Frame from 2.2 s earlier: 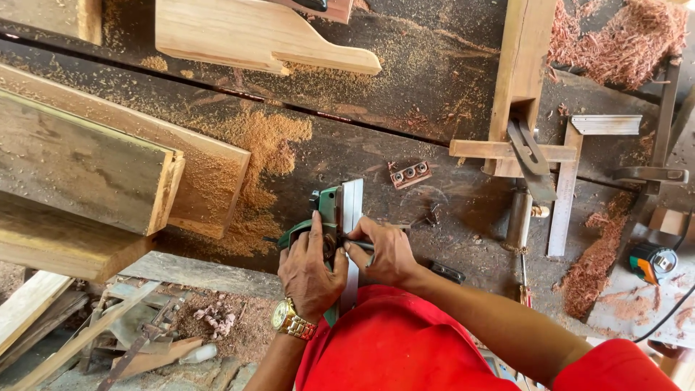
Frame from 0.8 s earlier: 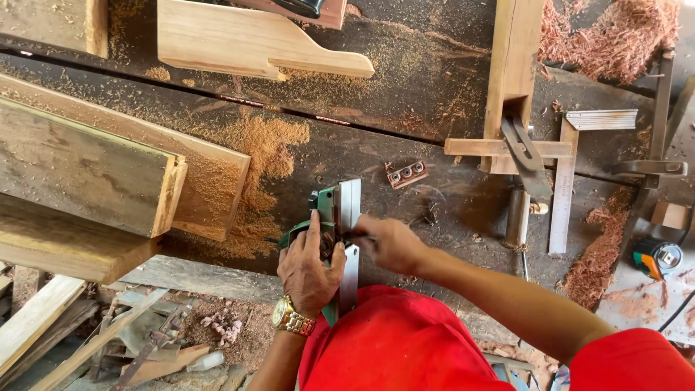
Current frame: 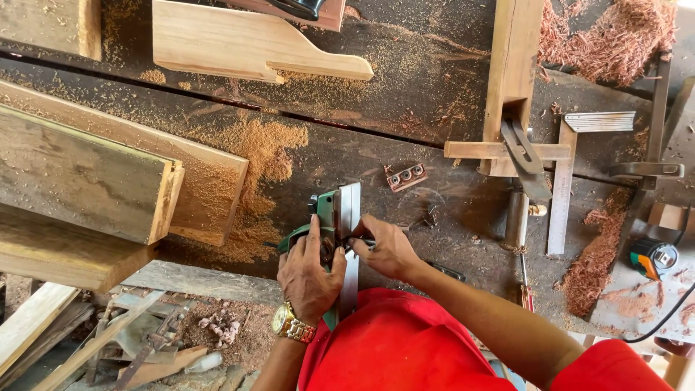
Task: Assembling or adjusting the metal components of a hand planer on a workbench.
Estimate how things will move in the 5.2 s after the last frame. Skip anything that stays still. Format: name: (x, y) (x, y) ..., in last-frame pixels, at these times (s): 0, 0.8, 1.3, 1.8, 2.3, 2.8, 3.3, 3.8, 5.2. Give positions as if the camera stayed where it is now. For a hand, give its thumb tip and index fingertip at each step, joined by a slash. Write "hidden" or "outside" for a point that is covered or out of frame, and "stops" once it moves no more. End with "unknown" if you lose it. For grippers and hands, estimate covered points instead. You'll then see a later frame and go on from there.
green electric planer with metal sole: (339, 245) (339, 242) (338, 243) (340, 242) (345, 244) (332, 287) (323, 324) (322, 319) (325, 312)
metal T-handle wrench: (362, 243) (367, 245) (365, 244) (364, 246) (465, 259) (483, 250) stops
left hand: (339, 251)/(310, 213) (339, 247)/(310, 210) (339, 248)/(311, 211) (339, 249)/(312, 209) (352, 233)/(320, 197) (323, 287)/(316, 247) (312, 313)/(321, 274) (314, 308)/(326, 270) (312, 294)/(315, 268)
right hand: (353, 242)/(360, 235) (360, 245)/(357, 238) (356, 246)/(360, 235) (355, 244)/(360, 236) (462, 265)/(482, 233) (429, 292)/(433, 271) (356, 328)/(362, 299) (355, 319)/(366, 294) (393, 262)/(407, 256)

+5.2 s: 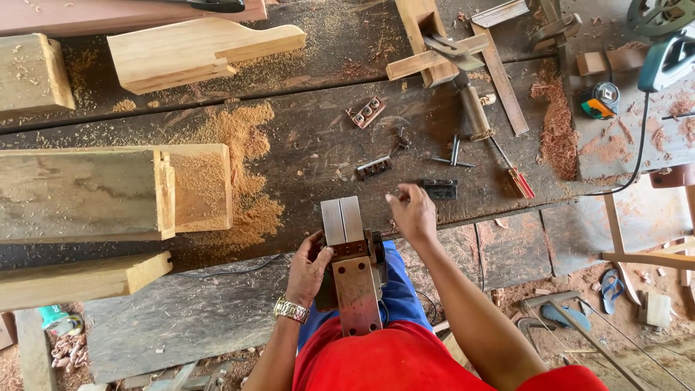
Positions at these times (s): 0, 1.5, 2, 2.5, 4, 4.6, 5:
planer blade with shiny edge: (374, 167) (360, 246) (348, 256) (348, 256) (348, 252) stops
left hand: (331, 248)/(325, 232) (329, 273)/(332, 264) (333, 273)/(329, 266) (334, 271)/(327, 266) (330, 264)/(329, 261) (329, 269)/(329, 259) (329, 270)/(330, 260)
right hand: (390, 196)/(400, 189) (384, 250)/(391, 251) (367, 265)/(371, 270) (366, 264)/(373, 269) (366, 253)/(370, 253) (368, 260)/(370, 252) (368, 260)/(370, 253)

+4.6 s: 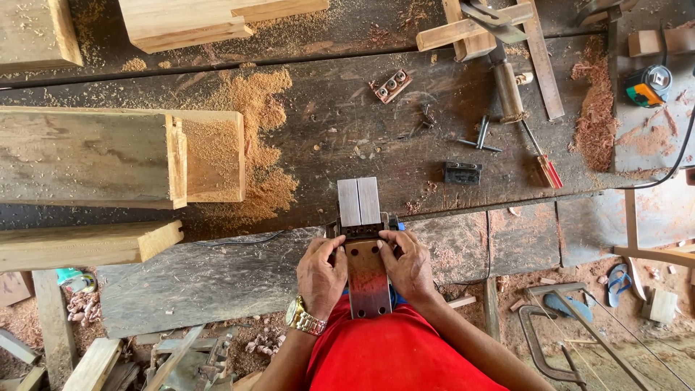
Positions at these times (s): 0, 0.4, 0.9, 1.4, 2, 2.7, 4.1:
left hand: (340, 250)/(341, 240) (340, 251)/(342, 240) (341, 251)/(342, 241) (341, 253)/(341, 243) (342, 252)/(341, 242) (343, 254)/(342, 242) (322, 246)/(320, 233)
right hand: (381, 243)/(384, 235) (382, 243)/(383, 236) (382, 243)/(384, 236) (383, 245)/(384, 236) (383, 243)/(383, 236) (383, 243)/(383, 235) (428, 134)/(443, 120)

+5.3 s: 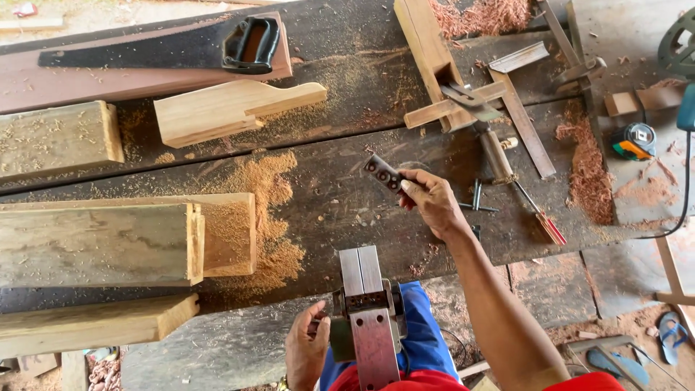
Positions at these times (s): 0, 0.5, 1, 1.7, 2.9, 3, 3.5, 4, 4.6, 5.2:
three-hole metal clamp plate: (384, 174) (375, 212) (369, 215) (399, 208) (418, 220) (421, 207) (404, 299) (380, 322) (372, 295) (370, 289)
left hand: (324, 321)/(322, 305) (325, 323)/(322, 307) (326, 322)/(321, 306) (329, 319)/(326, 304) (328, 323)/(326, 309) (325, 322)/(323, 306) (326, 323)/(322, 309) (348, 336)/(343, 330) (353, 312)/(348, 307) (353, 305)/(348, 301)
right hand: (405, 185)/(396, 176) (415, 215)/(418, 202) (370, 232)/(363, 192) (397, 229)/(409, 206) (406, 233)/(431, 194) (410, 227)/(443, 194) (410, 310)/(397, 285) (389, 334)/(391, 302) (389, 308)/(392, 295) (387, 300)/(384, 289)

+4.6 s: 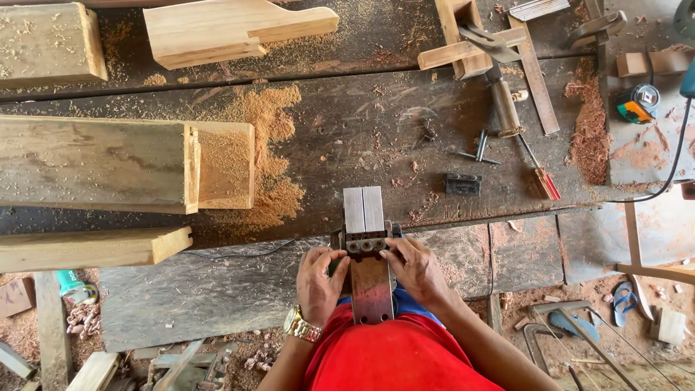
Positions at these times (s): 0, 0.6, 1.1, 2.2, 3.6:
small dark bolt: hidden hidden hidden (429, 137) (376, 240)
left hand: (347, 259)/(342, 254) (348, 251)/(343, 247) (346, 251)/(343, 248) (350, 242)/(336, 227) (357, 243)/(338, 223)
right hand: (384, 255)/(388, 243) (383, 247)/(380, 237) (382, 247)/(378, 238) (435, 136)/(438, 139) (379, 245)/(379, 235)

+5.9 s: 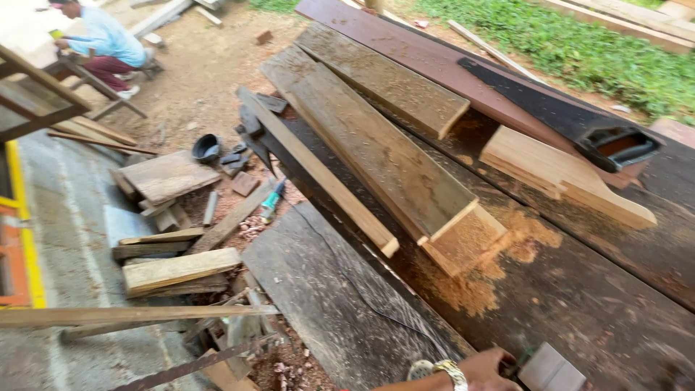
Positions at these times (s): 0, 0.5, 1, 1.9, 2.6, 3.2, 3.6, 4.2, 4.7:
green electric planer with metal sole: (548, 377) outside outside outside outside outside outside outside outside

